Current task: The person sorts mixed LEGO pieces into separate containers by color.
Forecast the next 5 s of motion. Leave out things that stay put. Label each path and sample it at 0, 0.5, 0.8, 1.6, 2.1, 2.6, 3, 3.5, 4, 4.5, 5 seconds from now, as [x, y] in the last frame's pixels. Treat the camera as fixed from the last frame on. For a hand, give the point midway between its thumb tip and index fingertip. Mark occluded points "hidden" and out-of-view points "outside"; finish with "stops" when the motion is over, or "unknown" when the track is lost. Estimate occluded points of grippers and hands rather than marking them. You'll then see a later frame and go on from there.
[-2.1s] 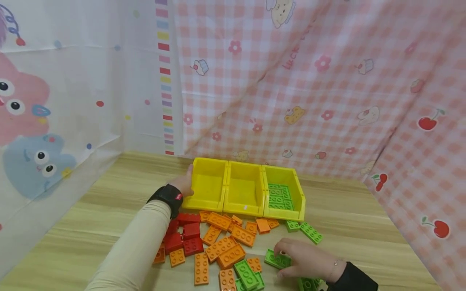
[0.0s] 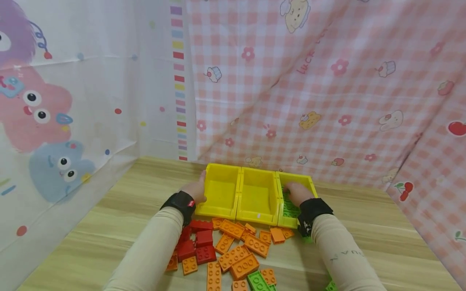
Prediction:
long green LEGO plate: [331, 247] [331, 247] [331, 247] [336, 230] [319, 201] [304, 208] stops
right hand: [283, 192] [291, 193] [312, 209] [321, 221] [314, 200] [297, 195] [297, 200] [297, 197] [299, 199] [299, 203] [279, 258]

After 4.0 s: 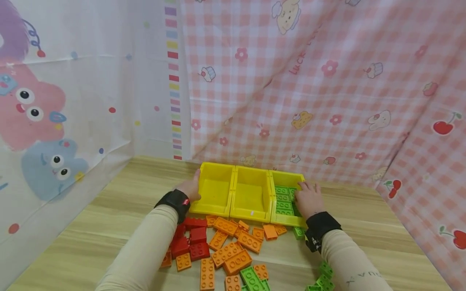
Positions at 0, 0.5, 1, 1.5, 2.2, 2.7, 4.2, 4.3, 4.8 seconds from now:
long green LEGO plate: [252, 280] [252, 280] [252, 280] [250, 278] [260, 251] [301, 202] hidden hidden hidden
long green LEGO plate: [264, 286] [264, 286] [264, 286] [264, 286] [264, 286] [264, 286] [264, 286] [264, 286] [254, 289]
right hand: [291, 197] [291, 201] [271, 254] [255, 290] [266, 260] [298, 209] [271, 234] [263, 251] [251, 289]

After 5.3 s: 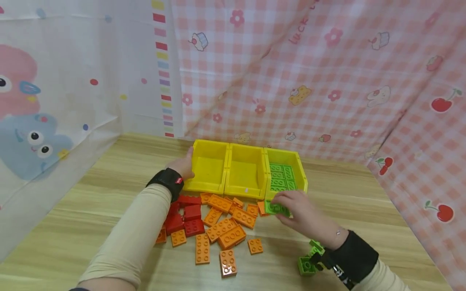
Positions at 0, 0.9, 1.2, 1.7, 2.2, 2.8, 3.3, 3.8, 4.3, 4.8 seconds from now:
long green LEGO plate: [277, 209] [278, 186] stops
small square green LEGO brick: [317, 245] [317, 245] [317, 245] [317, 245] [319, 239] [303, 188] [293, 187] stops
small square green LEGO brick: [294, 209] [294, 209] [294, 209] [294, 209] [294, 209] [294, 209] [294, 209] [292, 209] [293, 214] [293, 220]
right hand: [269, 210] [271, 186] [275, 187] [300, 220] [305, 234] [294, 187] [293, 190] [288, 200] [288, 213] [285, 216]

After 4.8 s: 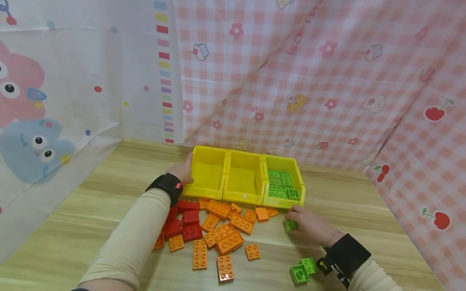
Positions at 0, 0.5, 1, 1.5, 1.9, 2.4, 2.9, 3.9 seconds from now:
small square green LEGO brick: [291, 226] [279, 183] [275, 184] stops
small square green LEGO brick: [309, 266] [309, 266] [309, 266] [309, 266] [309, 266] [309, 265] [307, 241] [283, 182]
right hand: [283, 222] [275, 182] [269, 182] [273, 191] [291, 225] [305, 260] [302, 236] [278, 184]

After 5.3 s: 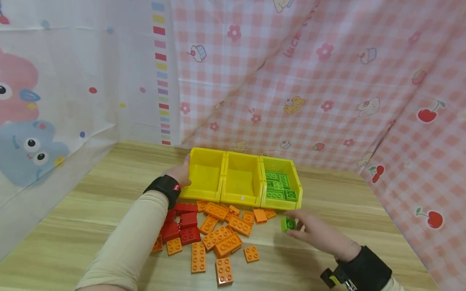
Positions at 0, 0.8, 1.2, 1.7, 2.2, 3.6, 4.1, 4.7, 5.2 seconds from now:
small square green LEGO brick: [289, 224] [272, 174] [271, 179] hidden hidden hidden hidden hidden hidden
long orange LEGO plate: [216, 211] [216, 211] [216, 211] [216, 211] [216, 211] [243, 183] [239, 190] stops
left hand: [190, 166] [190, 167] [190, 167] [190, 166] [213, 178] [244, 185] [240, 186] [239, 190] [217, 207]
right hand: [281, 221] [266, 172] [265, 174] [288, 173] stops

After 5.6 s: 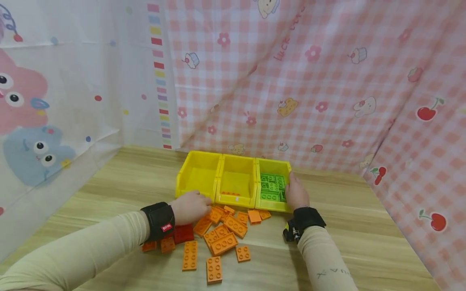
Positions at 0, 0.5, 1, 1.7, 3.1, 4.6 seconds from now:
long orange LEGO plate: [224, 244] [224, 244] [224, 244] [224, 244] [239, 178] [232, 187]
left hand: [205, 209] [231, 188] [230, 188] [231, 186] [236, 176] [243, 209]

